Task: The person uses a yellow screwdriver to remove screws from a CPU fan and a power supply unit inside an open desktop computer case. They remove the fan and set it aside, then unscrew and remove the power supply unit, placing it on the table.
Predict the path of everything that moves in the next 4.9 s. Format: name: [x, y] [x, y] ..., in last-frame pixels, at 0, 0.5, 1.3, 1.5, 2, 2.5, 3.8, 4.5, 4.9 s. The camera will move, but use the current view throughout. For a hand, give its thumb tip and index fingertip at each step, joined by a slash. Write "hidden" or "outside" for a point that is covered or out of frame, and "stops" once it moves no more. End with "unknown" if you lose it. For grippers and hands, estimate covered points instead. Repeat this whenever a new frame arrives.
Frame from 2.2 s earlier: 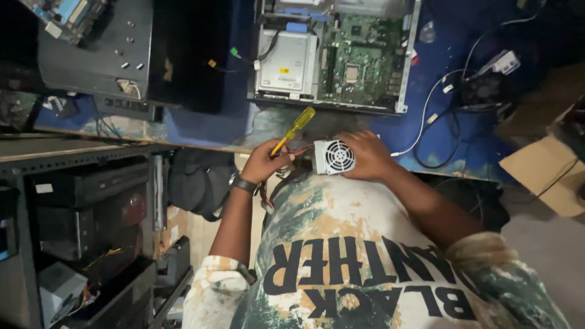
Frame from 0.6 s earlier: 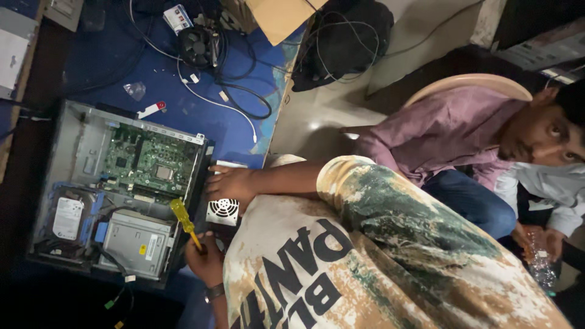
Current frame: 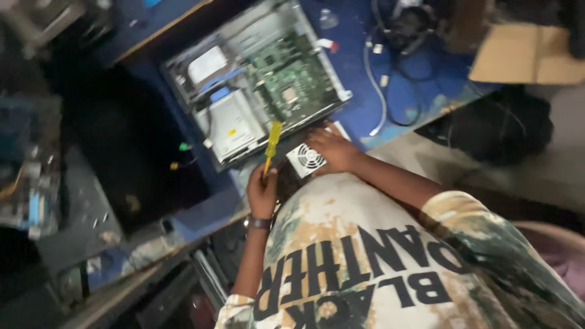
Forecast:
yellow screwdriver: [269, 159] [271, 166] [289, 182] [294, 174] [326, 116] [343, 108] [335, 164] [338, 163] [346, 161]
small silver screw: [107, 212] [107, 212] [107, 212] [107, 212] [107, 212] [106, 225] [260, 165] [282, 166] [265, 162]
left hand: [273, 171]/[269, 166] [277, 175]/[272, 169] [303, 185]/[300, 173] [291, 186]/[288, 174] [110, 209]/[95, 209] [111, 225]/[108, 226] [258, 167]/[256, 158] [281, 166]/[280, 158] [262, 170]/[261, 162]
right hand: [315, 177]/[303, 140] [321, 170]/[310, 135] [324, 176]/[316, 153] [331, 172]/[328, 160] [360, 140]/[363, 136] [372, 137]/[376, 136] [372, 179]/[375, 173] [381, 177]/[380, 175] [391, 175]/[388, 171]

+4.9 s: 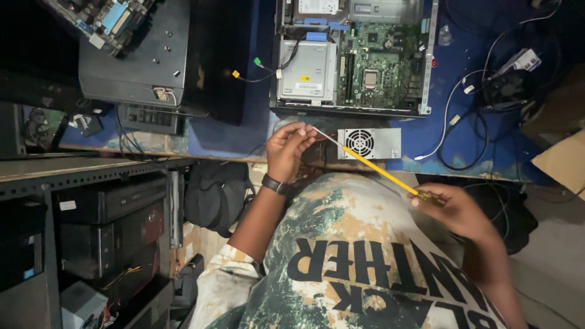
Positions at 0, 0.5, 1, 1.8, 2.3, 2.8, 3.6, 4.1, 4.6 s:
yellow screwdriver: [378, 170] [379, 171] [385, 174] [413, 175] [398, 171] [392, 171] [374, 170] [377, 166] [387, 166]
small silver screw: [310, 127] [308, 134] [314, 142] hidden hidden hidden hidden hidden hidden
left hand: [302, 132]/[304, 125] [304, 134]/[306, 128] [309, 145]/[314, 138] [335, 164]/[340, 161] [345, 161]/[350, 157] [347, 160]/[350, 156] [353, 175]/[362, 157] [367, 175]/[372, 159] [377, 172]/[389, 160]
right hand: [414, 204]/[410, 200] [414, 205]/[412, 198] [426, 204]/[419, 197] [454, 195]/[458, 177] [414, 193]/[421, 165] [403, 191]/[409, 169] [364, 184]/[394, 176] [379, 188]/[417, 180] [382, 182]/[414, 173]

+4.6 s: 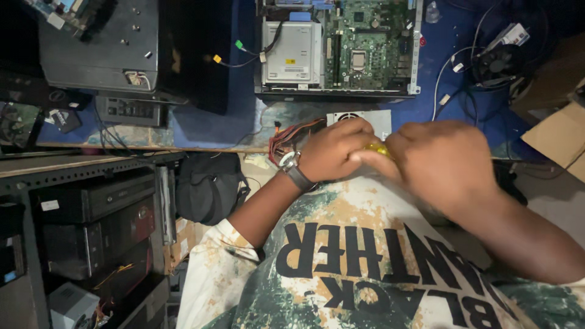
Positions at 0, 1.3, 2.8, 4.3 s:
yellow screwdriver: [377, 148] [370, 159] [439, 132] [404, 133]
small silver screw: [148, 55] [148, 55] hidden [306, 97]
left hand: [367, 155]/[379, 142] [360, 158]/[335, 119] [112, 64]/[110, 62] [296, 95]/[301, 93]
right hand: [372, 164]/[404, 154] [360, 191]/[379, 180] [494, 131]/[479, 120] [470, 149]/[453, 142]

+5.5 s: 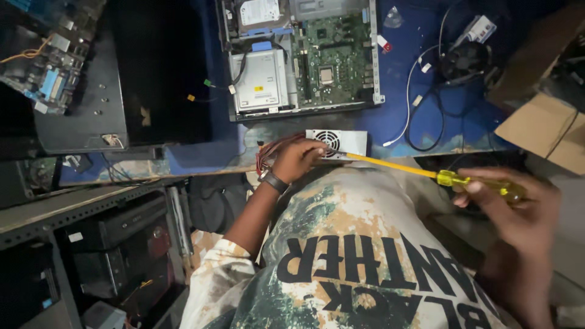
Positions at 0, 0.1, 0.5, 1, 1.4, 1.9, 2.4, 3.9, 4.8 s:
yellow screwdriver: [422, 172] [420, 179] [386, 188] [376, 189] [371, 187] [355, 184] [349, 185] [360, 163] [359, 168]
left hand: [321, 151]/[324, 147] [326, 155]/[329, 151] [343, 162]/[347, 159] [347, 161]/[349, 158] [348, 168]/[353, 158] [357, 174]/[358, 162] [359, 176]/[360, 165] [343, 163]/[351, 135] [332, 157]/[343, 126]
right hand: [473, 187]/[469, 177] [458, 193]/[455, 176] [406, 209]/[408, 192] [385, 208]/[390, 192] [377, 202]/[388, 197] [375, 225]/[371, 208] [360, 226]/[365, 209] [395, 160]/[380, 165] [391, 178]/[390, 191]

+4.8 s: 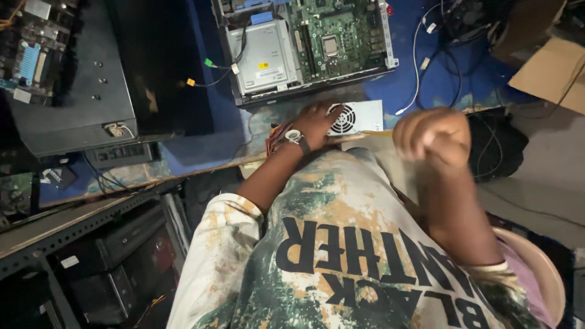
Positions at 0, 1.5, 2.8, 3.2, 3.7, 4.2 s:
right hand: [430, 136]/[424, 154] [450, 126]/[421, 148] [422, 135]/[404, 145] [481, 125]/[436, 142] [446, 111]/[421, 145] [440, 120]/[427, 152]

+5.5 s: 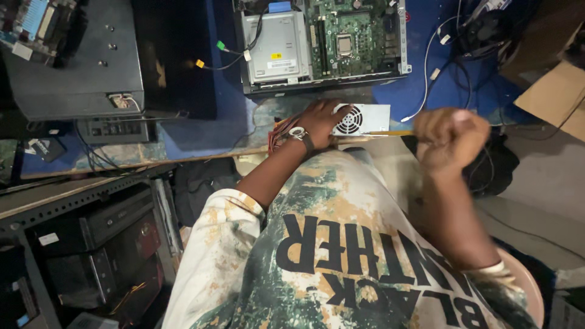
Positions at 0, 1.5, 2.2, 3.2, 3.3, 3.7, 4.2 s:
yellow screwdriver: [407, 133] [399, 137] [388, 160] [251, 111] [231, 104] [237, 123] [302, 85]
silver power supply unit with cables: [358, 120] [358, 120] [358, 120] [355, 133] [371, 129] [510, 71] outside
left hand: [339, 139]/[355, 104] [340, 142]/[354, 105] [358, 165]/[369, 145] [264, 135]/[266, 131] [253, 134]/[253, 128] [270, 123]/[269, 117] [308, 105]/[305, 110]
right hand: [470, 115]/[445, 145] [426, 130]/[419, 137] [471, 170]/[425, 170] [356, 151]/[347, 113] [367, 147]/[363, 106] [471, 99]/[533, 41] [571, 45]/outside

